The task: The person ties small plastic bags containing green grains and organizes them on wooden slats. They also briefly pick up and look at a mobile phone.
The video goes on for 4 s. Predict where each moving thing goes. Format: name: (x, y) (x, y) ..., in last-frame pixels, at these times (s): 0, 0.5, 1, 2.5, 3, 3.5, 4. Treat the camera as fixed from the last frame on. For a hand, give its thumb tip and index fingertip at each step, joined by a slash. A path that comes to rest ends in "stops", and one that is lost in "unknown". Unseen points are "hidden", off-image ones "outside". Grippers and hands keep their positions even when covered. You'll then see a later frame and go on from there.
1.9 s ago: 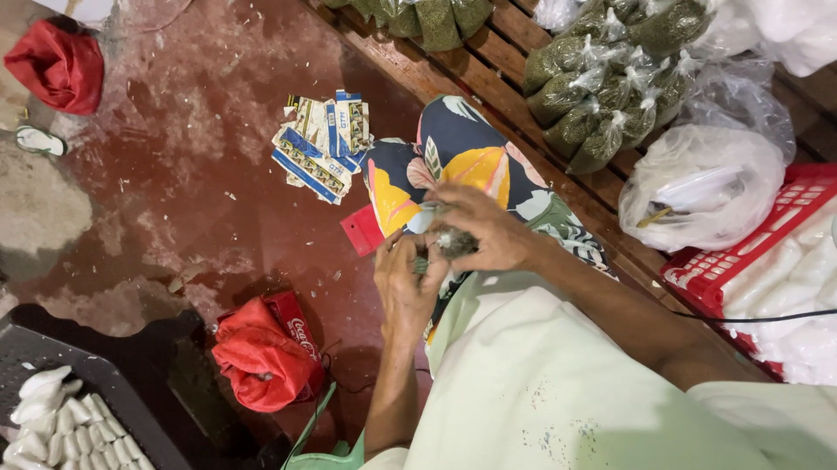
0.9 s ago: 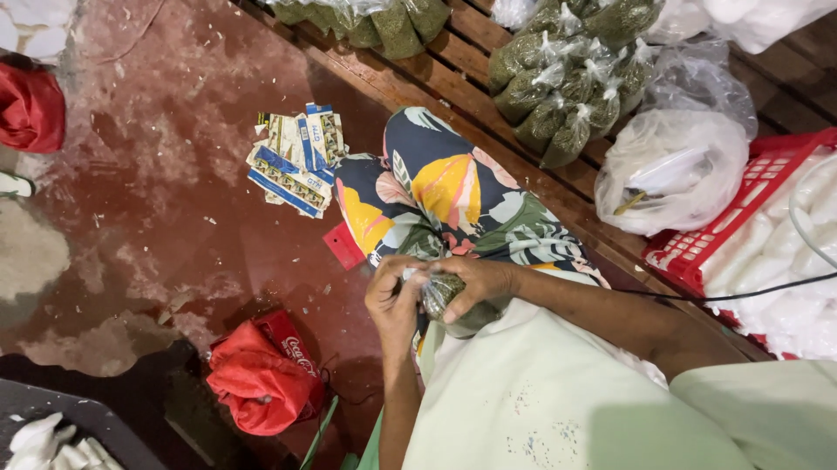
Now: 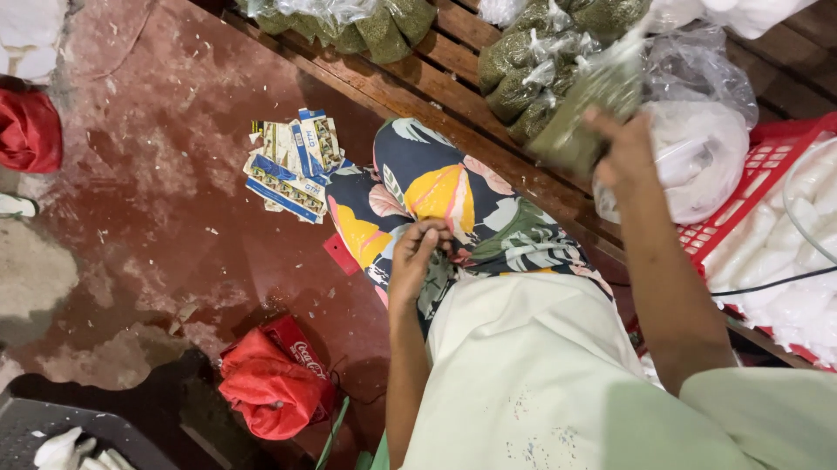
small clear bag of green grains: (591, 107) (604, 41) (599, 39) hidden hidden hidden (601, 35)
left hand: (434, 231)/(444, 226) (432, 223)/(443, 223) (433, 223)/(443, 224) (423, 211)/(436, 216) (420, 208)/(437, 216) (424, 212)/(433, 211) (431, 272)/(401, 261)
right hand: (575, 112)/(603, 93) (590, 37)/(629, 21) (599, 51)/(636, 23) unknown

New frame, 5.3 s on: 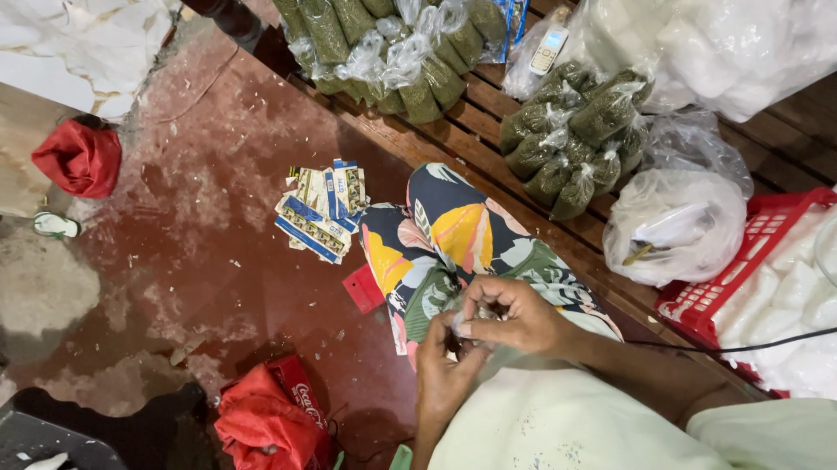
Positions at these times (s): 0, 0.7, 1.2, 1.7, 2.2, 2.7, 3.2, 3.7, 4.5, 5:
small clear bag of green grains: (468, 334) (469, 311) (467, 316) (446, 303) (448, 317) (452, 325) (472, 323) (472, 327) (470, 329) (469, 344)
left hand: (488, 341)/(467, 320) (423, 340)/(399, 326) (479, 295)/(473, 282) (418, 282)/(419, 270) (417, 318)/(450, 300) (368, 325)/(398, 300) (419, 302)/(410, 296) (388, 335)/(363, 321) (479, 345)/(478, 295) (475, 349)/(485, 346)
right hand: (465, 328)/(467, 320) (459, 318)/(439, 310) (461, 323)/(431, 312) (467, 296)/(443, 263) (456, 336)/(421, 287) (438, 324)/(444, 333) (463, 307)/(495, 320) (466, 317)/(494, 326) (464, 328)/(477, 333) (463, 355)/(434, 330)

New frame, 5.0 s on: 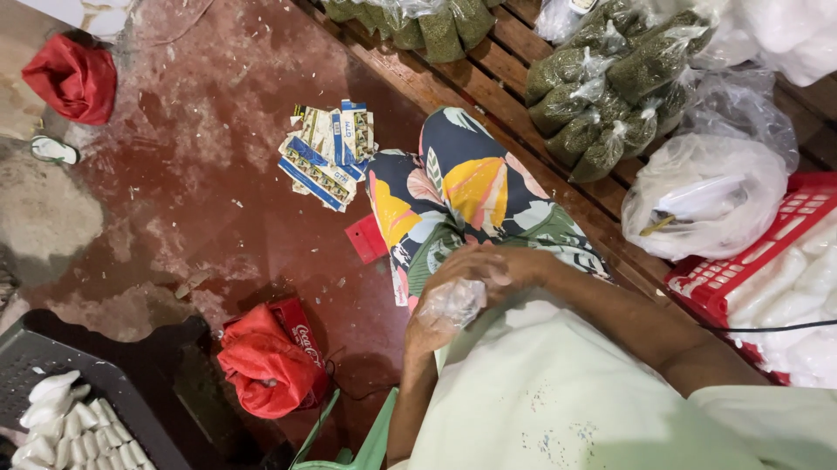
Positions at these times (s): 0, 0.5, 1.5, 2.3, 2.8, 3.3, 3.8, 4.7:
small clear bag of green grains: (473, 295) (455, 290) (466, 291) (441, 221) (401, 324) (442, 288) (457, 243) (447, 236)
left hand: (481, 300)/(492, 298) (406, 297)/(431, 313) (445, 304)/(446, 296) (461, 321)/(485, 330) (464, 272)/(497, 267) (434, 291)/(444, 290) (464, 240)/(461, 239) (446, 229)/(441, 234)
right hand: (464, 307)/(437, 280) (443, 307)/(467, 286) (457, 301)/(476, 290) (449, 263)/(432, 255) (493, 337)/(469, 339) (472, 306)/(463, 307) (463, 219)/(456, 220) (457, 228)/(453, 217)

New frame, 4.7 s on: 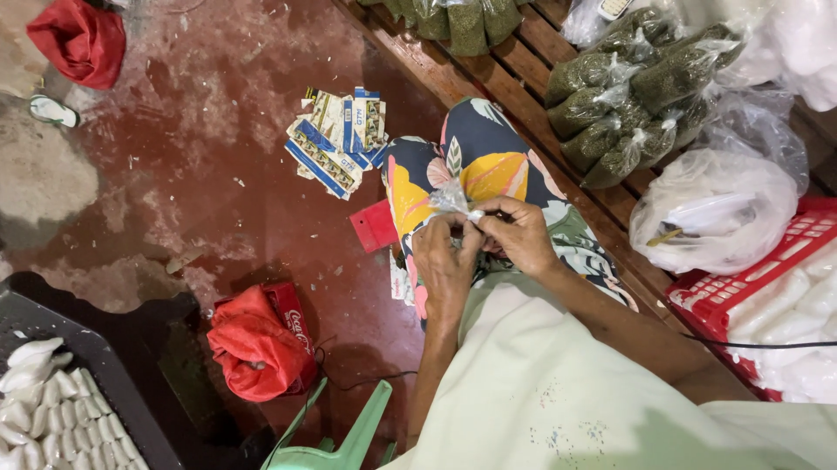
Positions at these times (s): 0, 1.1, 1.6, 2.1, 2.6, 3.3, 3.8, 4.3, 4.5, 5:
small clear bag of green grains: (468, 228) (469, 232) (467, 233) (468, 232) (472, 234) (517, 286) (517, 279) (537, 252) (555, 231) (656, 127)
left hand: (469, 221)/(465, 225) (463, 226)/(458, 222) (455, 227)/(453, 226) (455, 227)/(455, 227) (451, 233)/(450, 233) (460, 233)/(459, 234) (475, 223)/(485, 237) (516, 191)/(520, 213) (553, 170)/(557, 195) (701, 143)/(685, 162)
right hand: (477, 222)/(473, 211) (458, 227)/(458, 221) (455, 228)/(454, 224) (458, 224)/(457, 213) (459, 245)/(444, 213) (493, 287)/(465, 274) (501, 306)/(467, 261) (524, 308)/(497, 238) (524, 288)/(523, 214) (614, 174)/(656, 134)

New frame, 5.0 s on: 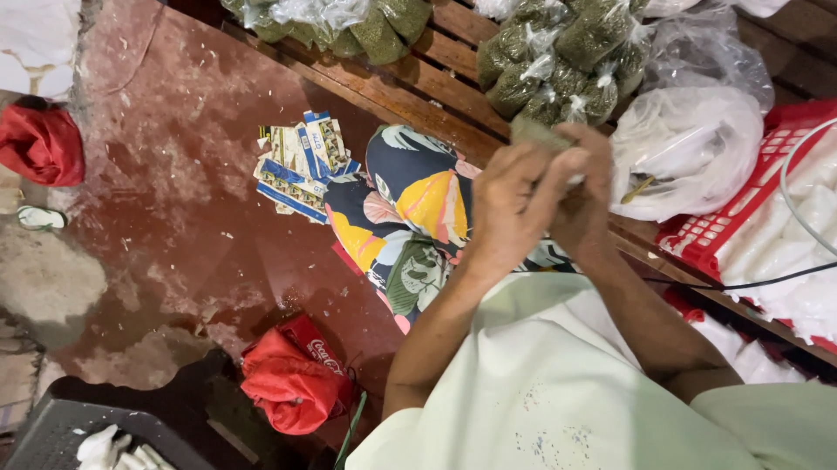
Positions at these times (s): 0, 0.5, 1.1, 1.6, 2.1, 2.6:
small clear bag of green grains: (543, 144) (630, 59) (583, 33) (585, 38) (587, 37) (569, 26)
left hand: (583, 159)/(576, 177) (479, 197)/(490, 193) (463, 193)/(473, 189) (459, 197)/(470, 192) (455, 198)/(467, 194) (451, 200)/(462, 194)
right hand: (527, 187)/(560, 133) (615, 57)/(658, 38) (562, 60)/(606, 35) (556, 67)/(584, 76) (559, 74)/(596, 67) (479, 37)/(485, 19)

